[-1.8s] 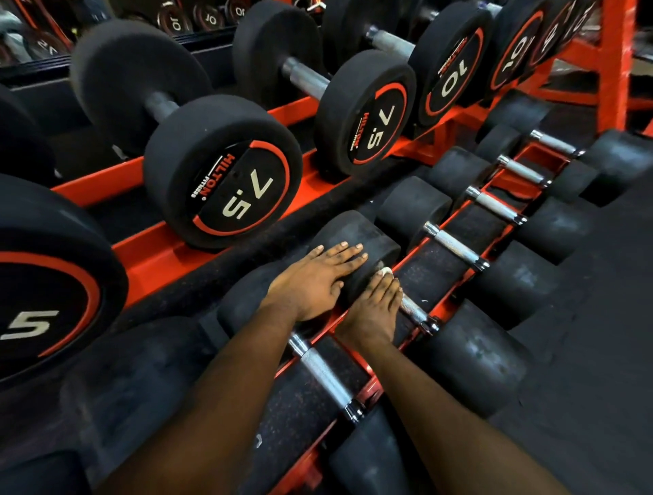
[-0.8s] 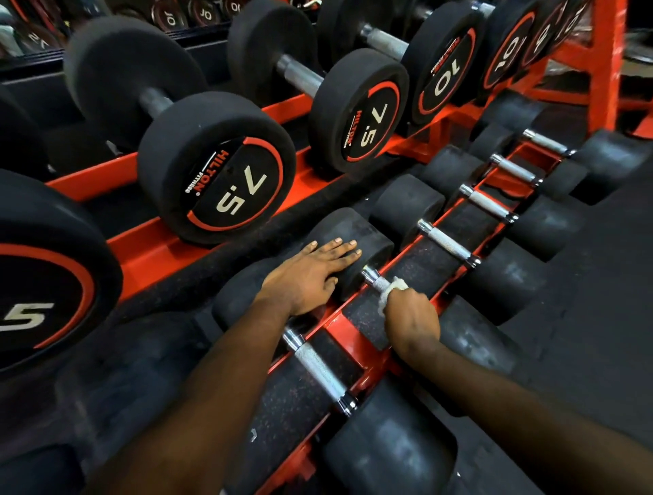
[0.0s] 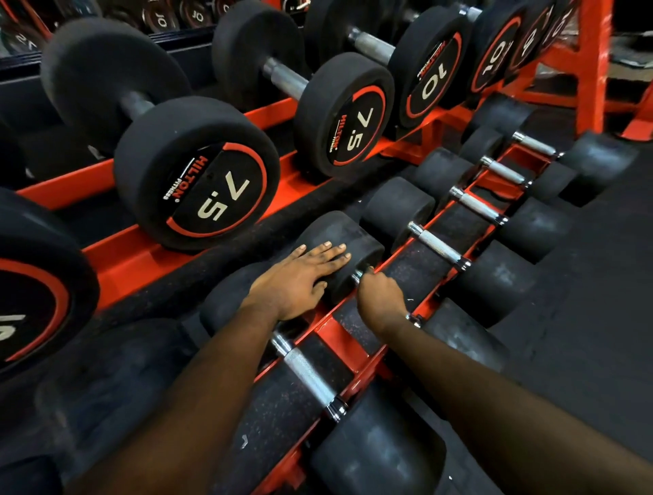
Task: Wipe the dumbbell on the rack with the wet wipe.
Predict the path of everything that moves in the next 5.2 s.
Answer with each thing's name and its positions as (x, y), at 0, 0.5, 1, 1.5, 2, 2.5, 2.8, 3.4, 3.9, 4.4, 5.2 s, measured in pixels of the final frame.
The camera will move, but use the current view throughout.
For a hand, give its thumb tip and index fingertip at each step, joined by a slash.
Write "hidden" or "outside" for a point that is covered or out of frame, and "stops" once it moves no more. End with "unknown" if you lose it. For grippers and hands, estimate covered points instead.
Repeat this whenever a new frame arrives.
white wet wipe: (370, 294) (364, 293) (406, 312) (392, 307) (379, 304) (366, 300) (403, 302) hidden hidden (442, 230) (441, 229)
left hand: (322, 282)/(347, 249) (322, 282)/(347, 250) (324, 281)/(348, 248) (323, 284)/(346, 250) (322, 282)/(346, 248) (320, 281)/(347, 250) (322, 279)/(347, 249) (321, 282)/(346, 250) (323, 282)/(346, 251) (396, 232)/(411, 204) (401, 224)/(413, 196)
right hand: (373, 286)/(369, 280) (376, 299)/(379, 295) (397, 301)/(407, 297) (405, 324)/(405, 313) (387, 314)/(398, 304) (366, 283)/(367, 289) (350, 323)/(386, 283) (372, 310)/(381, 303) (401, 304)/(402, 298) (456, 235)/(446, 229) (414, 241)/(428, 218)

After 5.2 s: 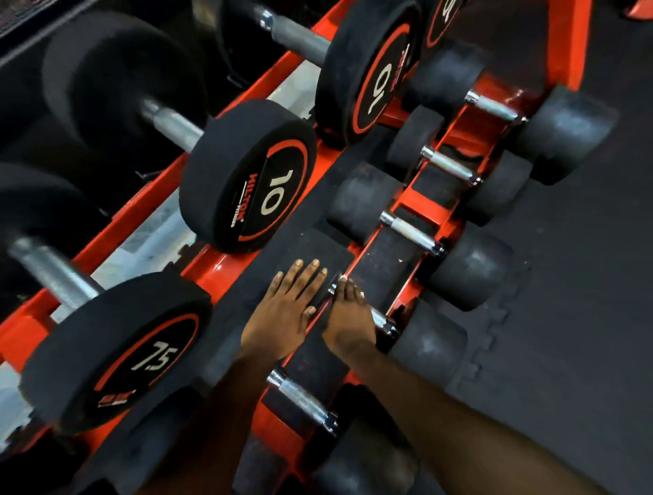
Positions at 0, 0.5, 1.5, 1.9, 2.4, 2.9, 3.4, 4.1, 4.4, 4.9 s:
white wet wipe: (360, 295) (360, 297) (356, 296) (373, 305) (385, 309) (384, 312) (351, 314) (361, 295) hidden hidden
right hand: (328, 321)/(346, 279) (313, 324)/(343, 284) (332, 318)/(349, 281) (355, 331)/(369, 294) (341, 350)/(377, 310) (360, 355)/(379, 312) (343, 314)/(347, 309) (326, 338)/(346, 283) (319, 305)/(339, 283) (336, 322)/(353, 290)

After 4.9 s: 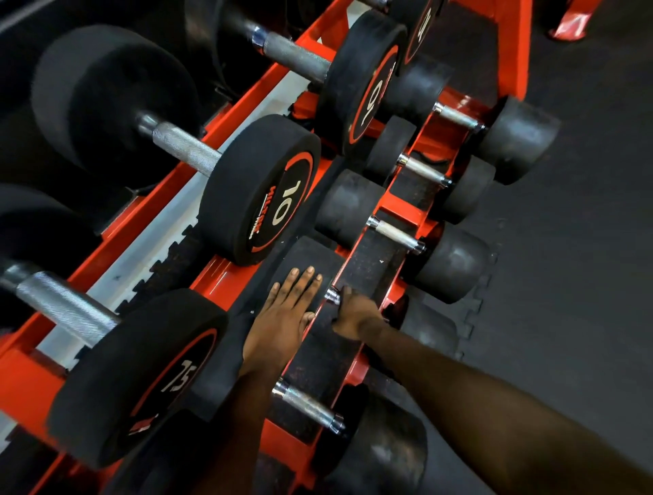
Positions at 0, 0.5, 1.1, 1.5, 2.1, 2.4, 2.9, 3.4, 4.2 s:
white wet wipe: hidden hidden (412, 265) (414, 224) (402, 221) (397, 220) (397, 222) (390, 221) hidden
left hand: (308, 312)/(314, 275) (308, 313)/(314, 276) (369, 256)/(374, 227) (354, 234)/(364, 199) (358, 233)/(367, 197) (360, 229)/(367, 196) (355, 227)/(369, 194) (350, 233)/(368, 194) (350, 234)/(368, 194)
right hand: (334, 326)/(346, 294) (371, 316)/(368, 320) (426, 264)/(420, 264) (424, 226)/(413, 217) (393, 228)/(381, 216) (362, 243)/(379, 212) (371, 265)/(381, 212) (369, 267)/(380, 214) (371, 252)/(383, 214)

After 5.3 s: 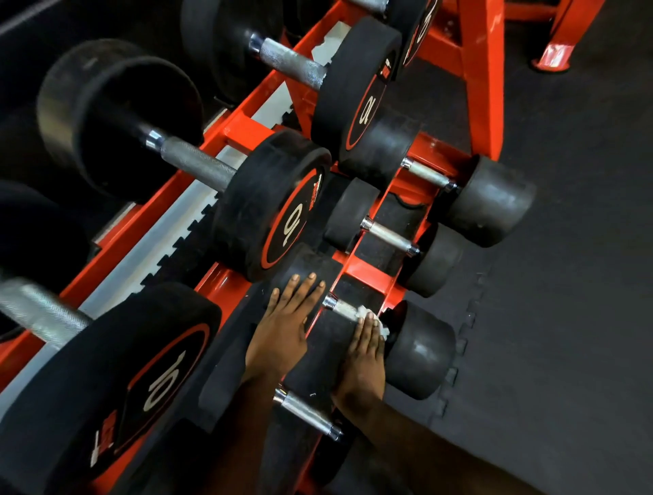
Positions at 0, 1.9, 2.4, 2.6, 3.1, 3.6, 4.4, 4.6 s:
white wet wipe: (368, 319) hidden hidden hidden hidden hidden (354, 300) (358, 298)

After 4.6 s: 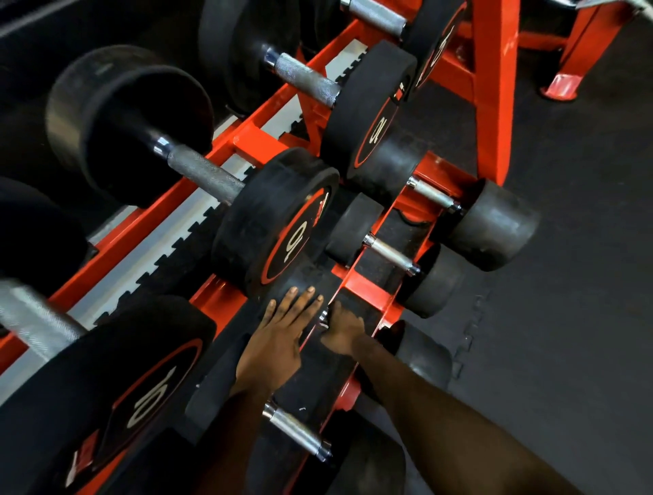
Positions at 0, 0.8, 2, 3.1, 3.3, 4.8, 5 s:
white wet wipe: (356, 316) (372, 306) (377, 229) (382, 247) hidden hidden hidden
left hand: (299, 334)/(317, 294) (316, 302)/(328, 291) (347, 267)/(350, 234) (349, 271)/(350, 234) (349, 270)/(350, 233) (347, 269)/(347, 237) (347, 272)/(348, 240)
right hand: (321, 334)/(334, 310) (385, 310)/(378, 304) (382, 247)/(374, 237) (389, 245)/(383, 245) (402, 254)/(393, 255) (407, 252)/(407, 253) (408, 257)/(404, 263)

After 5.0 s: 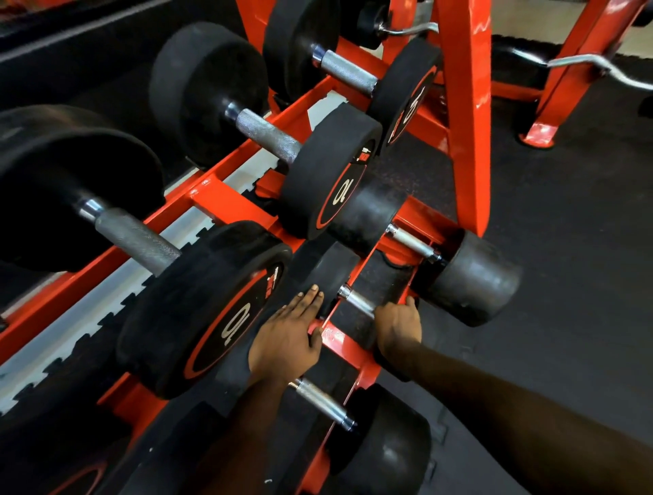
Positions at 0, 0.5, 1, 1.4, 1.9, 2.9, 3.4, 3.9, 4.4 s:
right hand: (384, 313)/(380, 318) (390, 281)/(386, 279) (373, 299)/(372, 297) (369, 303)/(365, 308) (352, 287)/(358, 285) (379, 297)/(379, 297) (356, 288)/(352, 305) (356, 291)/(353, 310) (379, 319)/(376, 313)

